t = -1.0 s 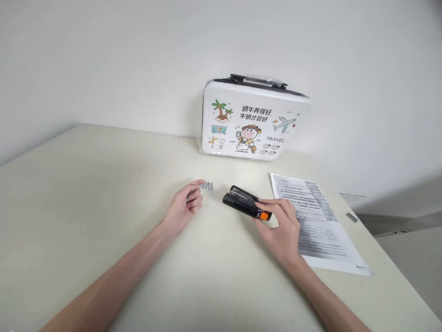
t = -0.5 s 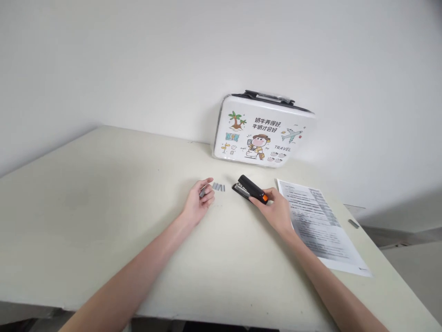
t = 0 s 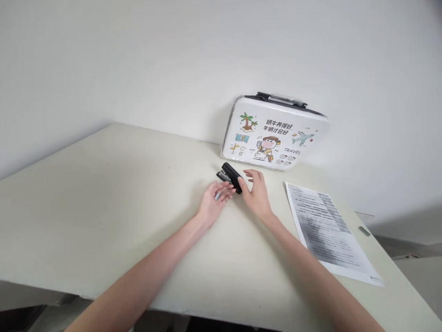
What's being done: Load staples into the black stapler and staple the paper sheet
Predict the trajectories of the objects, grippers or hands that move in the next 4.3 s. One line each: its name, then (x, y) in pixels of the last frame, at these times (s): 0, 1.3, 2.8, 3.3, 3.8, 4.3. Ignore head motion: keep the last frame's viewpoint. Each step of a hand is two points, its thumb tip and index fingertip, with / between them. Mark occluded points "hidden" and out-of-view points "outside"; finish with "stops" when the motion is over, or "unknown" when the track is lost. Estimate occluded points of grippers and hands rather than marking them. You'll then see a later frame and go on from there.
printed paper sheet: (326, 230) (326, 230) (319, 225) (306, 233) (279, 258) (243, 257)
strip of silver staples: (218, 196) (377, 232) (365, 230) stops
left hand: (219, 182)/(228, 183) (252, 191)/(256, 199) (248, 193)/(253, 198) (252, 194)/(255, 201) (263, 223)/(266, 221) (253, 225)/(260, 209)
right hand: (239, 180)/(241, 174) (373, 224)/(372, 223) (316, 204)/(322, 198) (303, 210)/(309, 199) (270, 236)/(276, 212) (239, 239)/(253, 214)

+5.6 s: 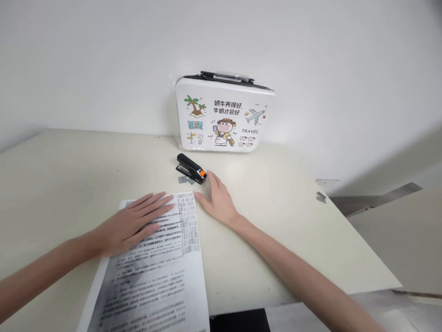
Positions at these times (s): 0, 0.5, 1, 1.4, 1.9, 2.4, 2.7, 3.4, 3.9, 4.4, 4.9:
black stapler with orange button: (191, 169) (209, 168) (240, 194) (240, 201) (241, 202) (240, 202) (240, 202) (245, 203) (248, 205) stops
printed paper sheet: (153, 258) (155, 261) (146, 255) (154, 243) (165, 239) stops
strip of silver staples: (191, 181) (191, 181) (191, 181) (191, 181) (191, 181) (191, 181) (191, 181) (191, 181) (191, 181) (191, 181) (200, 175)
left hand: (158, 226)/(174, 206) (158, 229)/(175, 207) (157, 219)/(176, 203) (175, 204)/(187, 191) (210, 218)/(214, 192) (226, 212)/(227, 206) (229, 208)/(226, 206) (217, 210)/(214, 210) (206, 198)/(205, 194) (188, 180)/(192, 177) (205, 173)/(200, 176)
right hand: (197, 194)/(207, 172) (213, 175)/(216, 173) (248, 201)/(247, 196) (251, 207)/(247, 200) (252, 205)/(246, 199) (254, 190)/(245, 197) (253, 191)/(245, 196) (252, 210)/(254, 204) (254, 212)/(257, 207) stops

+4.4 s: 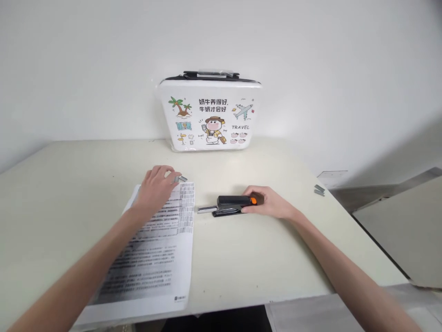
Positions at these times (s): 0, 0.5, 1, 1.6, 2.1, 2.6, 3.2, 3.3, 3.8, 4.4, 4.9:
black stapler with orange button: (236, 204) (237, 204) (237, 203) (236, 204) (236, 204) (236, 204) (237, 204) (237, 205) (235, 207) (229, 215) (228, 216)
strip of silver staples: (183, 179) (191, 176) (200, 186) (193, 192) (205, 201) (207, 209) (206, 210) (207, 210) (213, 222) hidden hidden
left hand: (177, 182)/(182, 178) (193, 175)/(190, 177) (201, 183)/(205, 180) (194, 187)/(200, 191) (205, 203)/(209, 199) (209, 210)/(208, 209) (208, 211)/(206, 210) (207, 213)/(204, 211) (209, 229)/(210, 226) (218, 231)/(212, 219) (218, 232)/(209, 222)
right hand: (242, 211)/(246, 204) (244, 211)/(246, 203) (244, 211)/(246, 203) (243, 212)/(245, 205) (241, 211)/(244, 205) (242, 211)/(244, 205) (241, 211)/(244, 205) (241, 211)/(244, 205) (244, 209)/(242, 200) (237, 218)/(235, 209) (236, 220)/(235, 210)

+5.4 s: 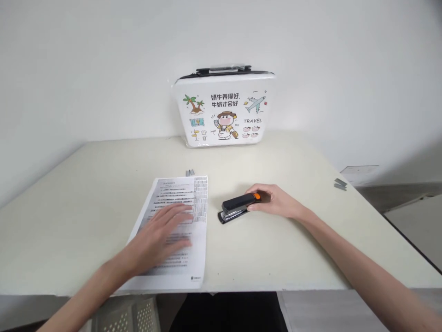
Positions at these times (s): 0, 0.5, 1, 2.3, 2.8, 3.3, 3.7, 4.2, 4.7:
black stapler with orange button: (239, 206) (239, 207) (241, 205) (223, 215) (223, 216) (221, 213) (222, 214) (226, 215) (234, 220)
printed paper sheet: (170, 229) (175, 236) (192, 233) (205, 238) (201, 237) (200, 236) (200, 236) (199, 235) (196, 231)
left hand: (190, 240)/(197, 219) (179, 281)/(207, 258) (195, 282)/(232, 256) (229, 234)/(226, 192) (226, 233)/(220, 191) (225, 231)/(219, 191) (225, 231)/(219, 191) (224, 228)/(219, 192) (220, 222)/(218, 191)
right hand: (248, 209)/(247, 200) (249, 213)/(249, 204) (249, 213)/(250, 204) (208, 196)/(207, 198) (210, 197)/(209, 191) (210, 195)/(209, 189) (209, 196)/(210, 191) (213, 199)/(214, 193) (221, 201)/(222, 194)

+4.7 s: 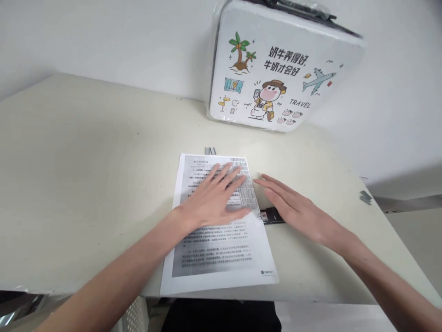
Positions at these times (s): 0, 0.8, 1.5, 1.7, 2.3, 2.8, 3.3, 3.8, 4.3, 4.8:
black stapler with orange button: (274, 216) (274, 214) (272, 213) (271, 213) (270, 212) (269, 212) (268, 213) (265, 213) (261, 213) (270, 211)
left hand: (253, 214)/(246, 177) (266, 229)/(256, 186) stops

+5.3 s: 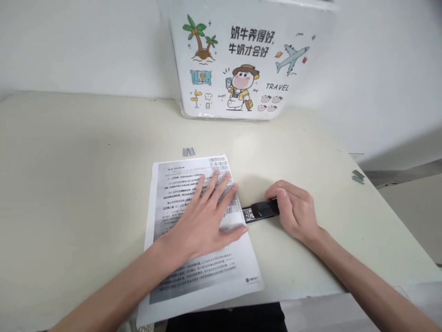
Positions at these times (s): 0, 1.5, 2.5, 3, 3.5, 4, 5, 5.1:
black stapler with orange button: (264, 210) (305, 217) (352, 284) (360, 264) (282, 220) (214, 147) (234, 137) (234, 137)
printed paper sheet: (197, 232) (174, 239) stops
strip of silver staples: hidden (257, 219) (248, 218) (232, 229) (214, 241) (155, 242) (357, 185) (370, 187)
left hand: (248, 230)/(239, 188) (256, 229)/(261, 204) (245, 199)/(270, 202) (241, 217)/(246, 191) (239, 234)/(234, 199) (146, 222)/(177, 213) (239, 232)/(236, 212) (211, 230)/(213, 207)
right hand: (280, 190)/(267, 207) (326, 203)/(303, 199) (327, 265)/(339, 294) (347, 255)/(371, 264) (279, 219)/(290, 211) (213, 150)/(226, 148) (352, 187)/(348, 181) (362, 184)/(358, 180)

